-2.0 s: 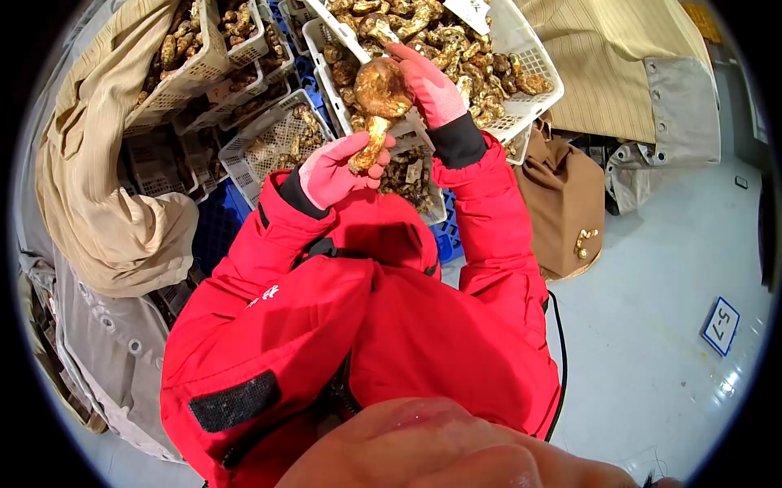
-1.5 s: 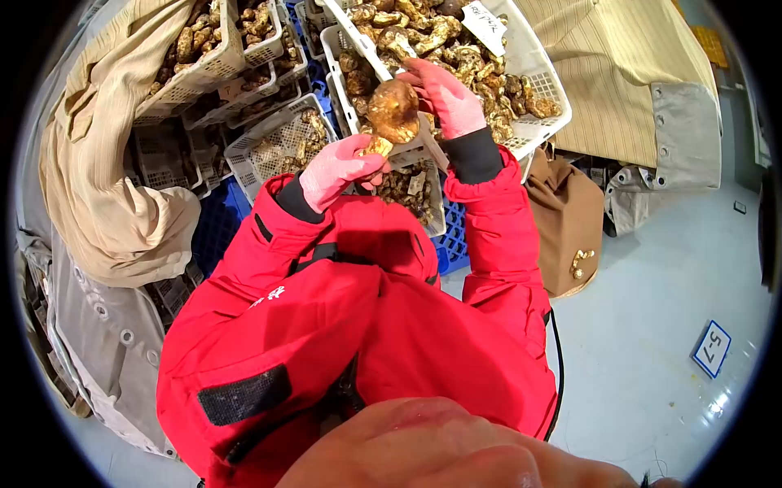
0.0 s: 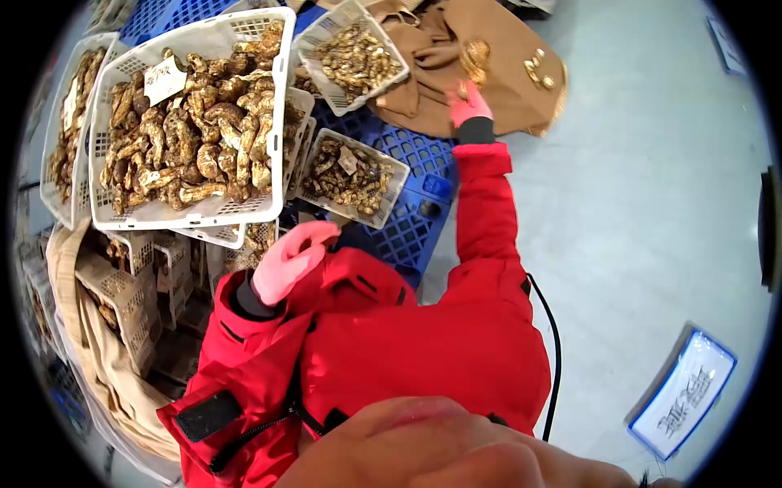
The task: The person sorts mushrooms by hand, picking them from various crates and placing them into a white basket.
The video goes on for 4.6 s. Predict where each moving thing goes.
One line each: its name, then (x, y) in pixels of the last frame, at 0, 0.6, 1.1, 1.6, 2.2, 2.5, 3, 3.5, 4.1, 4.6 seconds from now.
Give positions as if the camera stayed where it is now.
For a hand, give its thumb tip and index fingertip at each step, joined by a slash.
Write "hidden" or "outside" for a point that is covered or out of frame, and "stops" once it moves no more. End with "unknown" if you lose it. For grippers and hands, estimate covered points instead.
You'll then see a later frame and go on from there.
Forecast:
thick knobbly mushroom: hidden hidden hidden hidden (167, 126) (132, 215) (138, 239) (143, 258) (245, 268) (231, 276)
left hand: (319, 252)/(331, 229) (315, 227)/(327, 223) (295, 241)/(308, 229) (207, 286)/(226, 263) (160, 267)/(179, 245) (134, 241)/(150, 211) (146, 273)/(144, 254) (154, 289)/(146, 287) (247, 270)/(254, 277) (231, 272)/(231, 269)
right hand: (471, 82)/(458, 81) (434, 20)/(424, 22) (248, 64)/(240, 64) (208, 97)/(219, 69) (194, 95)/(196, 111) (153, 221)/(153, 217) (154, 172)/(166, 163) (131, 194)/(146, 188) (139, 130)/(151, 115) (159, 111)/(149, 103)

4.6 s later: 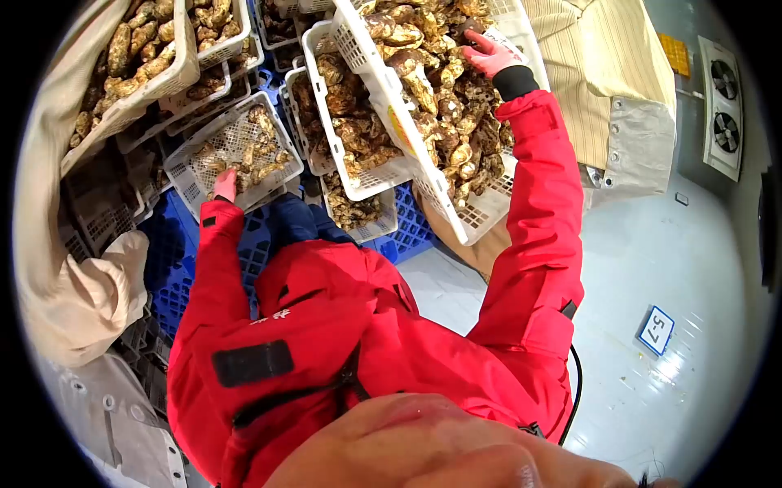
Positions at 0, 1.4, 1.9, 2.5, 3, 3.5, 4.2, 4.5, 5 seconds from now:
thick knobbly mushroom: (219, 168) (200, 172) (200, 172) (200, 172) (200, 172) hidden hidden hidden hidden
pale golden-capped mushroom: hidden (250, 149) (312, 114) (368, 129) (402, 139) (511, 213) (530, 235) (530, 224) (530, 224)
left hand: (233, 170)/(232, 166) (246, 169)/(256, 159) (307, 158)/(327, 133) (362, 163)/(396, 139) (423, 204)/(440, 166) (525, 267)/(525, 248) (491, 257)/(485, 253) (493, 258)/(486, 253) (476, 251)/(476, 249)
right hand: (469, 58)/(464, 33) (464, 58)/(455, 45) (353, 185)/(344, 157) (381, 221)/(379, 179) (407, 223)/(415, 201) (520, 265)/(508, 260) (530, 243)/(522, 241) (526, 225)/(519, 218) (570, 208)/(559, 193)

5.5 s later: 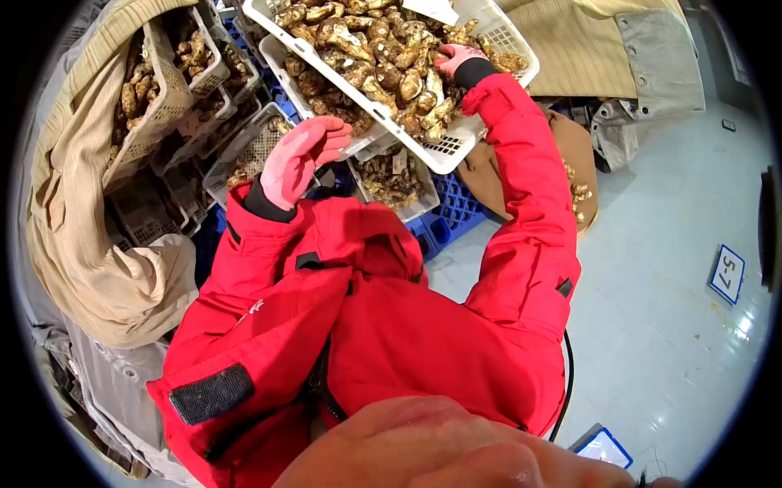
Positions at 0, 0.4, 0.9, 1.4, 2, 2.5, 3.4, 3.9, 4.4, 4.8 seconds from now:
small mottled mushroom: hidden hidden hidden (406, 30) (278, 85) (267, 163) hidden hidden hidden hidden
dark-capped mushroom with white streak: hidden hidden hidden hidden hidden hidden (245, 98) (289, 109) (471, 205) (404, 215)
left hand: (315, 124)/(337, 122) (337, 109)/(360, 110) (362, 96)/(382, 100) (356, 91)/(373, 89) (277, 85)/(296, 77) (273, 162)/(275, 162) (244, 95)/(273, 82) (290, 116)/(314, 92) (394, 214)/(399, 209) (375, 228)/(374, 229)
right hand: (432, 62)/(441, 45) (427, 64)/(440, 45) (431, 67)/(444, 47) (397, 43)/(427, 31) (316, 73)/(310, 58) (345, 55)/(364, 38) (288, 111)/(282, 79) (301, 149)/(302, 117) (452, 222)/(450, 215) (392, 223)/(393, 222)

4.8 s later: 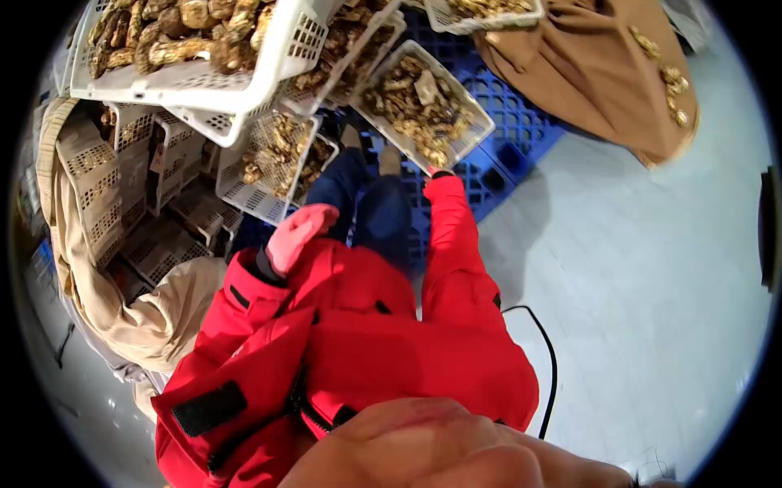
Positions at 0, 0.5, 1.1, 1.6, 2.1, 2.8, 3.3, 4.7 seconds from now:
split mushroom with white flesh: hidden hidden outside outside outside hidden (84, 186) (275, 170)
left hand: (315, 217)/(332, 212) (298, 221)/(320, 210) (101, 200)/(125, 172) (60, 136)/(90, 98) (46, 116)/(81, 71) unknown
right hand: (425, 171)/(429, 168) (497, 60)/(487, 52) outside outside outside unknown

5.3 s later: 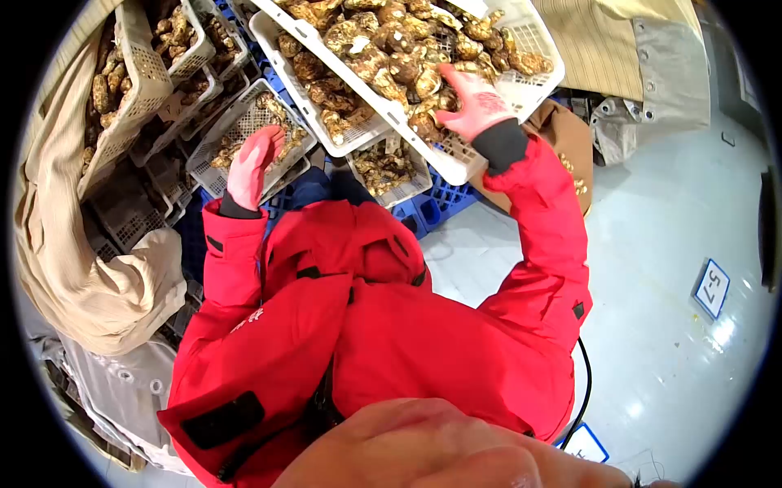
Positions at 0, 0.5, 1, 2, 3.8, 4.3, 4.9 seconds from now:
slender curved mushroom: (447, 95) (454, 103) (322, 115) hidden hidden hidden hidden
round brown-capped mushroom: hidden hidden hidden hidden (419, 18) (361, 55) (244, 152)
left hand: (259, 139)/(274, 129) (388, 121)/(394, 116) (317, 123)/(334, 126) (234, 138)/(240, 132) (263, 105)/(279, 90) (359, 87)/(357, 78) (247, 135)/(253, 129)
right hand: (443, 105)/(444, 66) (480, 109)/(490, 58) (452, 85)/(454, 59) (466, 74)/(480, 40) (416, 26)/(420, 0) (396, 28)/(369, 24) (434, 44)/(432, 22)

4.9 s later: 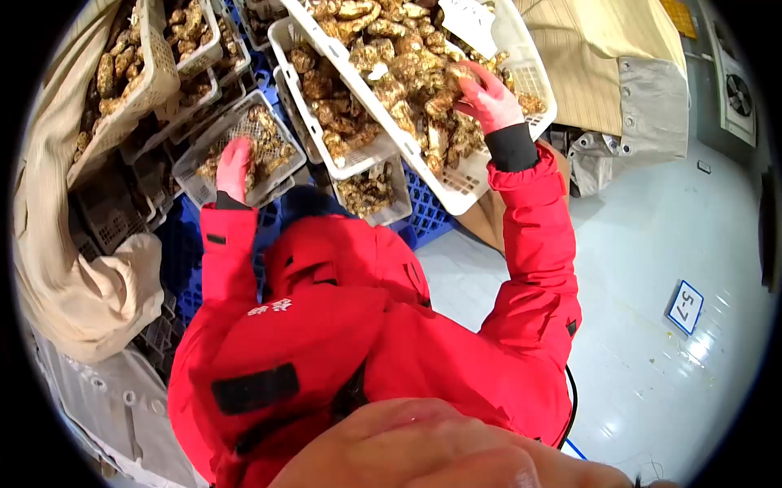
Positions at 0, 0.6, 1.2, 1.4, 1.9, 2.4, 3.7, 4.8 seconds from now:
stout tan mushroom: hidden (404, 43) (366, 55) (226, 128) hidden hidden hidden hidden
brown-capped mushroom with mottled stem: hidden hidden hidden hidden hidden (213, 140) (251, 153) hidden
left hand: (252, 146)/(255, 141) (235, 156)/(244, 157) (378, 87)/(384, 78) (219, 130)/(241, 124) (226, 159)/(234, 142) (220, 146)/(240, 113) (216, 146)/(227, 110) (235, 161)/(244, 156)
right hand: (456, 83)/(452, 61) (411, 81)/(393, 54) (398, 60)/(390, 27) (486, 29)/(477, 15) (448, 62)/(458, 44) (300, 167)/(300, 131) (279, 186)/(279, 157) (464, 62)/(469, 42)

